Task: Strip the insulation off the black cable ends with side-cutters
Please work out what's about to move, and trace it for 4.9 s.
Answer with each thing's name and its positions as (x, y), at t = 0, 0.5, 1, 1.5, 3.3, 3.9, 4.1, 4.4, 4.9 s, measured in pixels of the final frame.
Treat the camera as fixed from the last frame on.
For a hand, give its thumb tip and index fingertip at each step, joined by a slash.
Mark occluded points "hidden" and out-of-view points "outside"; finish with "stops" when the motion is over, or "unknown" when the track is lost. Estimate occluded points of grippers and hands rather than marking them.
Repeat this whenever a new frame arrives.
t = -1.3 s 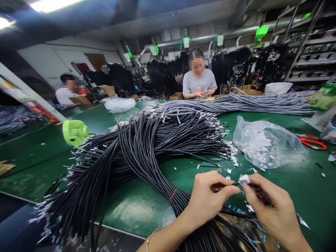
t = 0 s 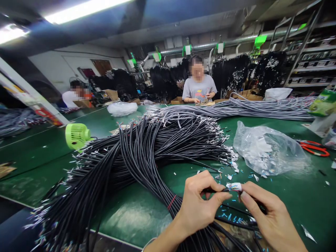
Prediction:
black side-cutter snips: (259, 204) (259, 204) (262, 204) (264, 205) (270, 187) (263, 191) (280, 184) (268, 196) (268, 198)
single black cable: (219, 190) (219, 191) (221, 188) (223, 189) (231, 199) (230, 194) (230, 192) (232, 191) (230, 195)
left hand: (230, 192)/(223, 198) (229, 192)/(224, 198) (228, 190)/(226, 192) (228, 188)/(230, 204) (237, 198)/(232, 206) (235, 194)/(233, 202) (234, 194)/(233, 204) (233, 192)/(231, 202) (233, 194)/(232, 205)
right hand: (240, 196)/(232, 189) (240, 195)/(232, 188) (242, 194)/(236, 185) (243, 194)/(238, 188) (255, 181)/(259, 185) (245, 187)/(247, 189) (258, 178)/(258, 175) (243, 190)/(242, 193) (244, 192)/(242, 194)

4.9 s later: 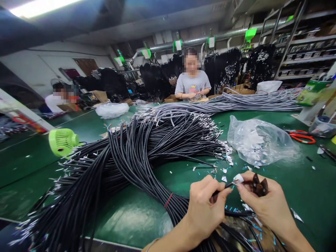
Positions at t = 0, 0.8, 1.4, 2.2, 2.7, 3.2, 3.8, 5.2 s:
black side-cutter snips: (259, 187) (264, 189) (263, 196) (265, 192) (266, 182) (263, 190) (258, 193) (253, 196)
single black cable: (224, 188) (224, 183) (223, 180) (226, 182) (242, 218) hidden hidden hidden
single black cable: hidden hidden hidden hidden hidden (228, 182) (230, 184) (221, 183)
left hand: (226, 187)/(226, 197) (227, 184)/(226, 194) (227, 182)/(225, 193) (228, 181)/(226, 192) (233, 216)/(234, 218) (232, 184)/(232, 185) (239, 187)/(235, 194) (215, 185)/(224, 182)
right hand: (237, 183)/(236, 185) (236, 184)/(237, 170) (239, 186)/(241, 175) (242, 183)/(240, 171) (248, 173)/(244, 170) (241, 183)/(244, 192) (239, 186)/(238, 187) (236, 187)/(225, 179)

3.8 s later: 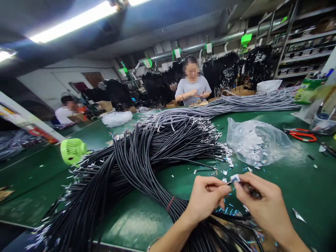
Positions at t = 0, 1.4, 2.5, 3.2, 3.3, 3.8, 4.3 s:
black side-cutter snips: (253, 192) (248, 195) (251, 195) (255, 185) (250, 184) (249, 182) (251, 180)
single black cable: (226, 184) (217, 183) (217, 182) (224, 189) (223, 190) (219, 185) (222, 187)
left hand: (234, 186)/(232, 194) (210, 185)/(218, 182) (215, 183)/(220, 189) (224, 187)/(226, 192) (227, 189)/(231, 193) (222, 184)/(227, 198) (225, 187)/(228, 196)
right hand: (235, 186)/(234, 187) (231, 187)/(222, 180) (233, 189)/(227, 181) (233, 185)/(239, 191) (235, 187)/(237, 193) (233, 183)/(235, 185) (231, 184)/(234, 187)

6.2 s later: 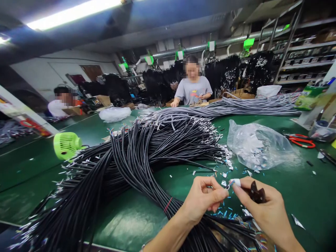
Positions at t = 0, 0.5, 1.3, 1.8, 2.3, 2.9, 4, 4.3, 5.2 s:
black side-cutter snips: (257, 194) (260, 198) (258, 191) (250, 199) (249, 199) (252, 197) (250, 183) (255, 193) (284, 172)
single black cable: (225, 188) (223, 190) (223, 191) (217, 185) (217, 185) (216, 187) (222, 191) stops
left hand: (231, 192)/(220, 200) (228, 192)/(222, 199) (233, 194)/(223, 201) (214, 186)/(216, 192) (211, 186)/(217, 192) (217, 186)/(218, 188) (222, 191)/(224, 198) (222, 192)/(225, 201) (226, 190)/(229, 202)
right hand: (234, 186)/(238, 198) (237, 189)/(237, 196) (234, 189)/(232, 192) (233, 191)/(225, 180) (231, 191)/(223, 183) (235, 189)/(227, 181) (234, 186)/(233, 184) (232, 190)/(235, 190) (251, 172)/(254, 173)

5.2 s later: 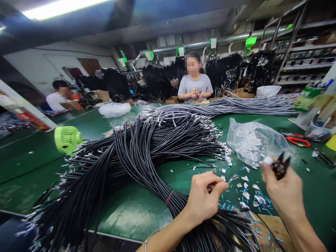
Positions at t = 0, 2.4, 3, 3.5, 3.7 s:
black side-cutter snips: (281, 167) (241, 169) (239, 169) (239, 170) (241, 169)
bunch of short black cable pieces: hidden (166, 221) outside (111, 229) (119, 220)
left hand: (226, 183)/(228, 194) outside unknown
right hand: (250, 168)/(252, 168) (233, 170)/(234, 164) unknown

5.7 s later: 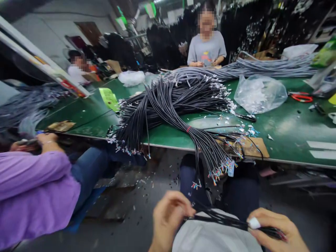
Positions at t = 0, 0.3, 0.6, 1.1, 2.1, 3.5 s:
bunch of short black cable pieces: (231, 221) (233, 238) (226, 232) (221, 230) (231, 241) (217, 238)
left hand: (181, 203)/(186, 200) outside/(245, 234) (234, 237)/(236, 249) (229, 238)/(229, 235) outside/(232, 241) (224, 243)/(224, 243)
right hand: (251, 234)/(250, 234) (235, 238)/(234, 234) (237, 227)/(235, 214) (232, 227)/(228, 219) (239, 229)/(232, 225) (230, 218)/(228, 215)

